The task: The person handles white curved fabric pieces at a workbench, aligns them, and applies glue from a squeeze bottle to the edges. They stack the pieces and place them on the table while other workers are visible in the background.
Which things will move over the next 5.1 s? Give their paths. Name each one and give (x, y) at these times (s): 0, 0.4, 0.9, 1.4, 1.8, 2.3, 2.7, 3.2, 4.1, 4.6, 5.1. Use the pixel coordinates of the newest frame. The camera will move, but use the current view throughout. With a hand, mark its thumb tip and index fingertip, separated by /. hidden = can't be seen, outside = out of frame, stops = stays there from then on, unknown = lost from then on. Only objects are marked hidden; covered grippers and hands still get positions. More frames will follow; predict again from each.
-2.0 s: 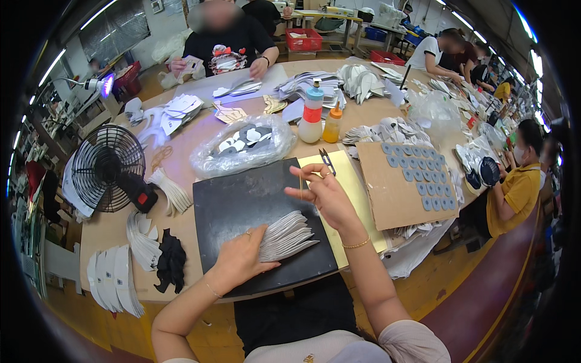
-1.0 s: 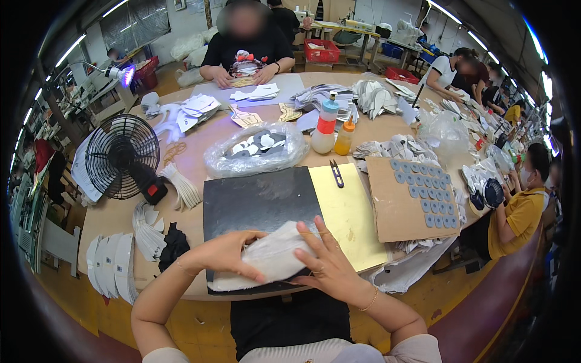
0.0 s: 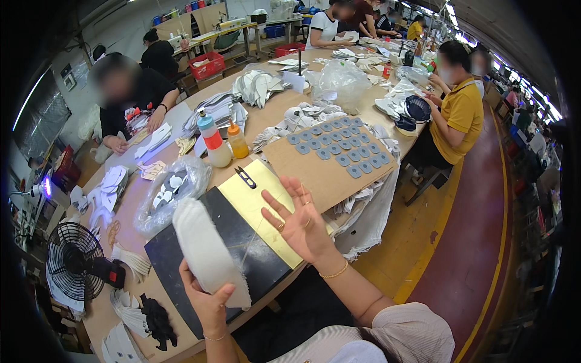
stack of white curved fabric pieces: (209, 254) (236, 282) (244, 307) (220, 260) (218, 262) (226, 254) (237, 244) (234, 256) (232, 255) (236, 247) (235, 249)
yellow rubber band: (259, 238) (272, 281) (263, 299) hidden hidden hidden hidden hidden hidden hidden hidden
left hand: (232, 287)/(194, 254) (235, 331)/(222, 270) (245, 332)/(227, 288) (231, 291)/(206, 259) (224, 294)/(203, 256) (227, 281)/(207, 256) (231, 284)/(210, 263) (234, 285)/(208, 263) (230, 277)/(213, 260) (232, 283)/(216, 265) (233, 286)/(213, 263)
right hand: (306, 212)/(290, 175) (272, 310)/(239, 238) (283, 332)/(230, 272) (238, 296)/(215, 260) (227, 295)/(215, 278) (221, 309)/(211, 297) (199, 287)/(183, 254) (200, 278)/(197, 252) (201, 320)/(169, 285) (192, 285)/(178, 254) (189, 282)/(179, 256)

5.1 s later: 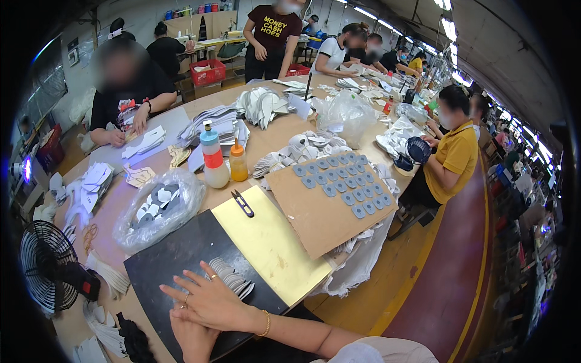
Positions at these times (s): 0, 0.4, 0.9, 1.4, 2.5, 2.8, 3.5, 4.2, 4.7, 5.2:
stack of white curved fabric pieces: (229, 280) (229, 277) (228, 280) (229, 280) (198, 310) outside hidden hidden hidden hidden
left hand: (223, 316)/(202, 291) (222, 315)/(202, 291) (221, 314)/(201, 292) (223, 313)/(204, 296) (218, 327)/(185, 300) outside/(91, 358) unknown
right hand: (177, 312)/(166, 281) (178, 310)/(172, 284) (179, 309)/(174, 288) (181, 308)/(177, 288) (245, 301)/(238, 291) (210, 330)/(208, 327) (209, 329)/(206, 329) (211, 337)/(208, 337) (228, 327)/(225, 327) (226, 326)/(222, 325)

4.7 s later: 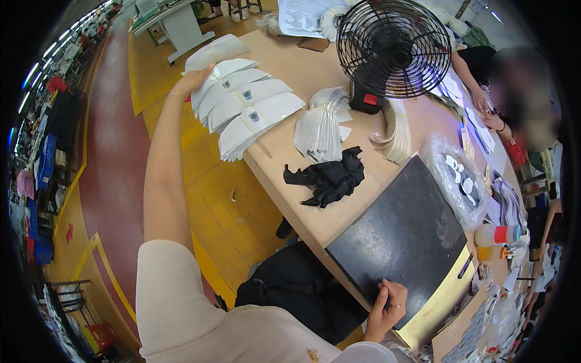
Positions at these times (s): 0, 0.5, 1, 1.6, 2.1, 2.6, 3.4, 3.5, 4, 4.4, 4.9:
stack of white curved fabric pieces with logos: (221, 74) (217, 77) (207, 52) (385, 264) (399, 285) (403, 257) (413, 210) (425, 232) (393, 278) stops
yellow rubber band: hidden hidden hidden (374, 248) (384, 280) (397, 291) (415, 306) (417, 308) (435, 294) stops
left hand: (215, 66)/(207, 77) (224, 69)/(212, 76) (217, 51)/(199, 46) (389, 226)/(402, 244) (402, 273)/(398, 260) (394, 218)/(404, 229) (388, 165)/(399, 159) (401, 181)/(413, 183) (399, 284)/(391, 257) (388, 292)/(398, 262) (391, 270)/(383, 251)
right hand: (383, 287)/(383, 284) (379, 281)/(380, 277) (379, 280)/(379, 276) (401, 284)/(410, 278) (398, 300)/(404, 301) (384, 324)/(385, 323) (361, 305)/(363, 305) (408, 299)/(411, 300) (425, 308)/(438, 301) (388, 293)/(411, 272) (415, 282)/(422, 277)

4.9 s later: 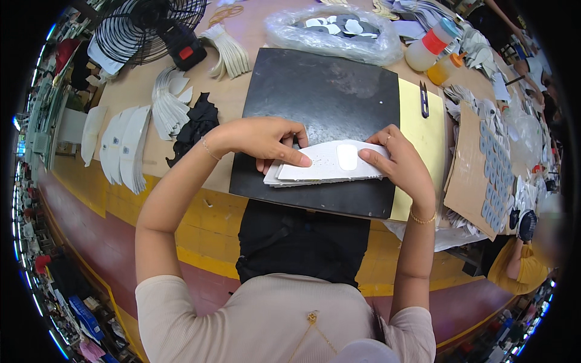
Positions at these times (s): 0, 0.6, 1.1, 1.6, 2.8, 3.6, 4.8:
stack of white curved fabric pieces with logos: (327, 166) (322, 166) (325, 166) (327, 167) (331, 174) (335, 170) (346, 172)
single white curved fabric piece with cutout: (331, 159) (325, 162) (330, 158) (420, 138) (336, 159) (340, 164) (345, 163)
small grey tree logo patch: (347, 157) hidden hidden (406, 143) (340, 156) (343, 161) (344, 164)
left hand: (310, 167)/(300, 152) (282, 140)/(287, 147) (278, 135)/(290, 136) (296, 143)/(302, 131) (297, 162)/(298, 154) (328, 160)/(326, 142) (320, 180)/(330, 164)
right hand: (361, 157)/(373, 146) (336, 188)/(341, 166) (334, 179)/(335, 162) (423, 149)/(432, 143) (360, 171)/(382, 133) (368, 154)/(364, 146) (364, 189)/(359, 166)

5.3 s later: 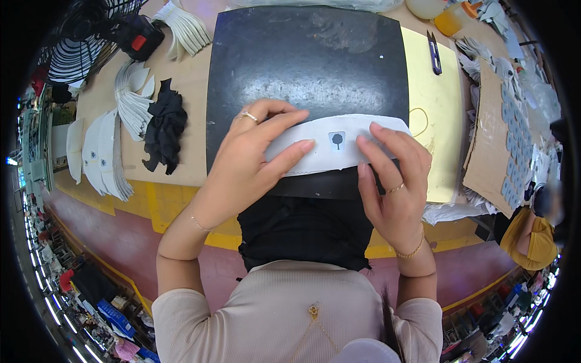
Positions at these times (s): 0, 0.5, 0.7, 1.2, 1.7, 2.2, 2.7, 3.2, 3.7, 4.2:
single white curved fabric piece with cutout: (335, 142) (339, 139) (347, 154) (349, 155) (322, 75) (318, 77) (320, 76) (323, 79) (331, 76) (320, 83)
small grey tree logo patch: (337, 141) (340, 144) (351, 152) (356, 153) (324, 72) (322, 72) (323, 73) (322, 75) (320, 77) (319, 80)
left hand: (303, 146)/(301, 118) (323, 152)/(320, 134) (335, 152)/(334, 117) (336, 151)/(339, 97) (310, 70)/(307, 56) (308, 71)/(306, 57) (311, 63)/(317, 43) (320, 63)/(317, 38) (310, 70)/(297, 72) (299, 89)/(293, 85)
right hand: (365, 166)/(362, 140) (365, 143)/(363, 125) (374, 138)/(372, 132) (376, 161)/(372, 118) (357, 64)/(351, 49) (361, 88)/(327, 73) (357, 79)/(334, 68) (343, 73)/(343, 67) (347, 75)/(350, 62) (351, 75)/(353, 67)

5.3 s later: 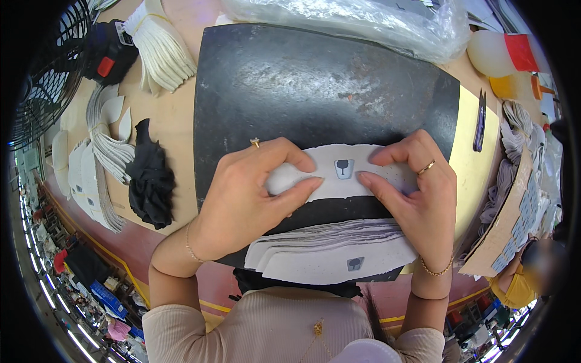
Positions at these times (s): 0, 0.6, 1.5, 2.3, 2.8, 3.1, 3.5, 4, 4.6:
right hand: (369, 176)/(383, 161) (369, 175)/(380, 158) (369, 173)/(380, 157) (371, 171)/(377, 153) (385, 177)/(367, 158) (388, 193)/(365, 167) (399, 194)/(362, 170) (398, 188)/(358, 156) (371, 167)/(377, 146)

